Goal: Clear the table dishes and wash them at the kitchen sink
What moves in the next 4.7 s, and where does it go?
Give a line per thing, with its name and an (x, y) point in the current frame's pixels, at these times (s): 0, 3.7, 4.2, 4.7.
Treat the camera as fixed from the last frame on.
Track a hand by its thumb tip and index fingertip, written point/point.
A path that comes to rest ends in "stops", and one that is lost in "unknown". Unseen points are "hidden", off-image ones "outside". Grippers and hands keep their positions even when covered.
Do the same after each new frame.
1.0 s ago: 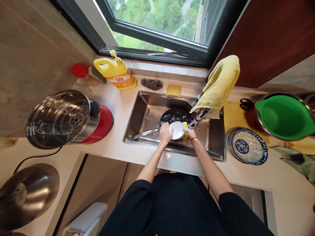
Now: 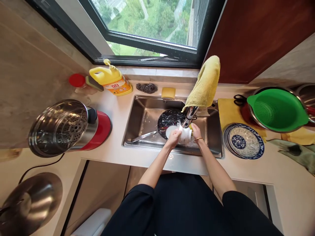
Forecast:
white bowl: (185, 134) (176, 127) (201, 127) (254, 142)
yellow and green sponge: (191, 128) hidden (172, 134) (172, 134)
left hand: (182, 129)/(183, 128) (180, 138)/(180, 136) (199, 140)/(202, 140) (241, 148)/(241, 149)

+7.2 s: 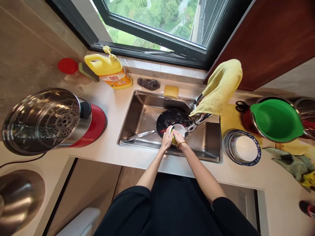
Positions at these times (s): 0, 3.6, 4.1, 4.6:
white bowl: (178, 132) (172, 127) (178, 131) (164, 131)
left hand: (173, 132)/(172, 126) (167, 129)/(167, 126) unknown

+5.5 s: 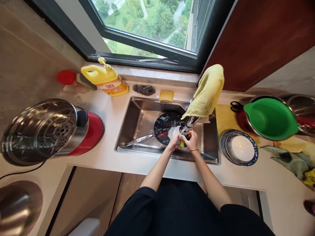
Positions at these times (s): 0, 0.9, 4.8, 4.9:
yellow and green sponge: (184, 140) (177, 129) hidden hidden
left hand: (182, 133)/(182, 135) (178, 139)/(179, 139) (189, 141)/(189, 136) (187, 145)/(187, 140)
right hand: (183, 135)/(186, 134) (180, 128)/(179, 129) unknown

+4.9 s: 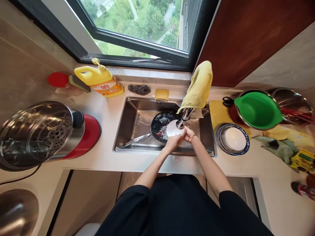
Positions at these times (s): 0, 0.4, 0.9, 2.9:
white bowl: (175, 130) (181, 130) (240, 134) (238, 139)
white bowl: hidden hidden (181, 133) (162, 134)
left hand: (184, 139)/(184, 134) (187, 138)/(186, 132) (234, 145)/(235, 146) (166, 136)/(162, 129)
right hand: (183, 122)/(178, 127) (179, 128)/(183, 123) (248, 142)/(242, 141) (169, 132)/(168, 133)

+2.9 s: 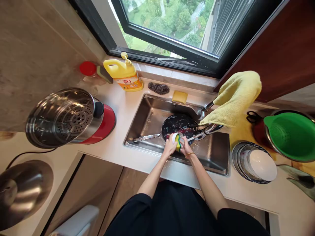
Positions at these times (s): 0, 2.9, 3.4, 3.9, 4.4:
white bowl: (175, 140) (185, 136) (181, 135) (185, 140) (192, 138)
yellow and green sponge: (178, 142) hidden hidden (193, 146) (193, 131)
left hand: (176, 141)/(173, 133) (178, 130)/(178, 131) (178, 136)/(176, 131) (179, 138)/(178, 132) (193, 140)/(195, 139)

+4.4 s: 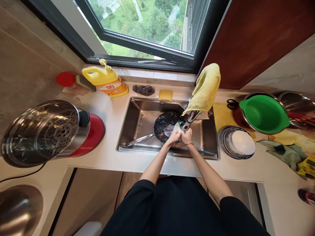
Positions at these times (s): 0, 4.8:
white bowl: (180, 130) (186, 138)
yellow and green sponge: (182, 125) (194, 146)
left hand: (183, 133)/(185, 131) (181, 126)/(184, 132)
right hand: (181, 131)/(180, 128) (191, 135)/(190, 135)

